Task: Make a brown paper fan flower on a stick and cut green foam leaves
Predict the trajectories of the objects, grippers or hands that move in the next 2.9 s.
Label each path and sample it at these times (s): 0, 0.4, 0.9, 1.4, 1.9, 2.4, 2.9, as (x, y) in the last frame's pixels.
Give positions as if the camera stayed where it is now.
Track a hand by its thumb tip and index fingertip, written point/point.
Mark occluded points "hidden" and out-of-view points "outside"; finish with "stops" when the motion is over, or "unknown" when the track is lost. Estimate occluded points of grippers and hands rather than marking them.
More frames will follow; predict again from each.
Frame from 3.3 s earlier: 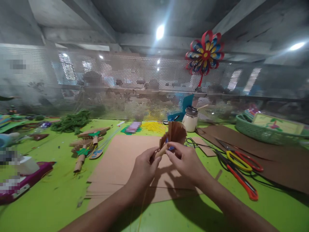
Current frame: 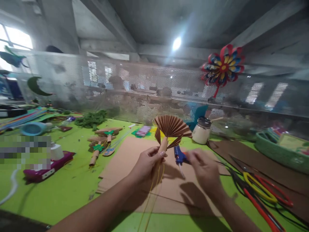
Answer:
brown paper fan flower on a stick: (166, 139) (164, 139) (164, 141) (165, 142) (162, 141) (155, 139) (152, 137)
left hand: (166, 153)/(166, 152) (166, 152)/(165, 151) (167, 154)/(165, 151) (169, 154)/(168, 155) (166, 152)/(165, 152) (157, 146)/(157, 149) (153, 143)/(154, 145)
right hand: (189, 155)/(186, 159) (158, 184)/(157, 180) (156, 176)/(159, 184) (159, 178)/(160, 186) (162, 172)/(160, 179) (166, 174)/(164, 180) (166, 174)/(164, 179)

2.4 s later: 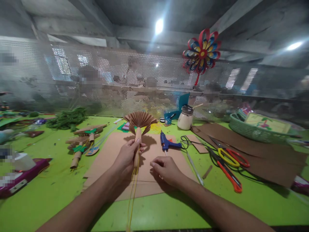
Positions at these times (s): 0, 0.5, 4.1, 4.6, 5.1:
brown paper fan flower on a stick: (139, 133) (136, 132) (133, 141) stops
green foam sheet with cutouts: (123, 128) (123, 128) hidden (115, 120) (129, 126)
right hand: (152, 164)/(150, 169) (152, 164)/(150, 169) (153, 175)/(149, 178) stops

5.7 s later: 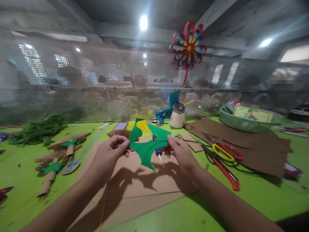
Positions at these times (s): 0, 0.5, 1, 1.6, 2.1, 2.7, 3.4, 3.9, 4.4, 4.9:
green foam sheet with cutouts: (149, 144) (150, 151) (147, 168) (158, 217) (166, 212) (170, 221) (135, 178) (136, 155) (135, 155) (138, 154)
left hand: (132, 142)/(130, 144) (135, 151)/(132, 149) (121, 143)/(122, 148) (137, 159)/(132, 182) (148, 186)/(143, 201) (152, 181)/(157, 197) (150, 171)/(152, 190) (148, 180)/(152, 173) (144, 182)/(148, 178) (147, 173)/(150, 182)
right hand: (167, 138)/(166, 148) (168, 139)/(166, 148) (164, 145)/(163, 153) (154, 171)/(162, 181) (164, 163)/(172, 172) (158, 180)/(169, 186) (156, 176)/(157, 177) (153, 167)/(159, 176) stops

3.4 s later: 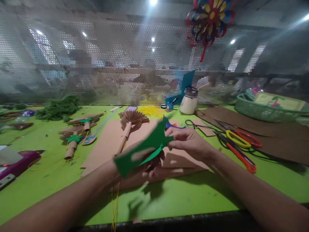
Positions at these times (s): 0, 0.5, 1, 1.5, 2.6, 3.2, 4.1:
green foam sheet with cutouts: (147, 147) (148, 128) (147, 127) (150, 127) (159, 115) (163, 118) (165, 118)
left hand: (162, 142)/(164, 159) (160, 151)/(163, 145) (155, 153)/(160, 149) (159, 144)/(162, 153) (172, 133)/(172, 136) (169, 137)/(170, 143) (160, 131)/(161, 137)
right hand: (169, 145)/(169, 147) (165, 139)/(171, 149) (165, 142)/(170, 150) (165, 141)/(169, 149) (173, 129)/(173, 133) (171, 127)/(175, 137) (179, 117)/(177, 121)

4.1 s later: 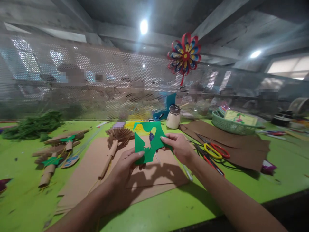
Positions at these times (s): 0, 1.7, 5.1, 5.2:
green foam sheet with cutouts: (150, 140) (146, 146) (145, 155) (145, 155)
scissors with yellow and red handles: (212, 149) (212, 149) (203, 190) (194, 186)
left hand: (144, 153)/(146, 157) (157, 191)/(159, 170) (147, 152)/(147, 152) (149, 153)/(147, 157)
right hand: (161, 139)/(160, 142) (163, 146)/(163, 154) (200, 205)/(192, 189) (193, 198)/(189, 186)

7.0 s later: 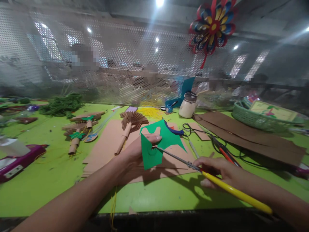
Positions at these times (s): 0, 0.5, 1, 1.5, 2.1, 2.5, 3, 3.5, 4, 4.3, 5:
green foam sheet with cutouts: (161, 136) (163, 134) (156, 128) (156, 130) (154, 128) (155, 129) (153, 128) (156, 131) (156, 131) (156, 131) (151, 126)
small green foam offcut: hidden (155, 175) (155, 175) (155, 175) (149, 175) (150, 172) (166, 170) (206, 166) (244, 162) stops
scissors with yellow and red handles: (204, 173) (205, 177) (213, 159) (204, 163) (208, 165) (208, 165) (208, 165) (208, 165) (205, 163) (205, 162) (216, 156)
right hand: (199, 184)/(197, 177) (200, 189)/(197, 179) (215, 162)/(209, 152) (204, 164)/(200, 162) (162, 185)/(163, 184) (159, 179)/(160, 179) (181, 171)/(178, 176) unknown

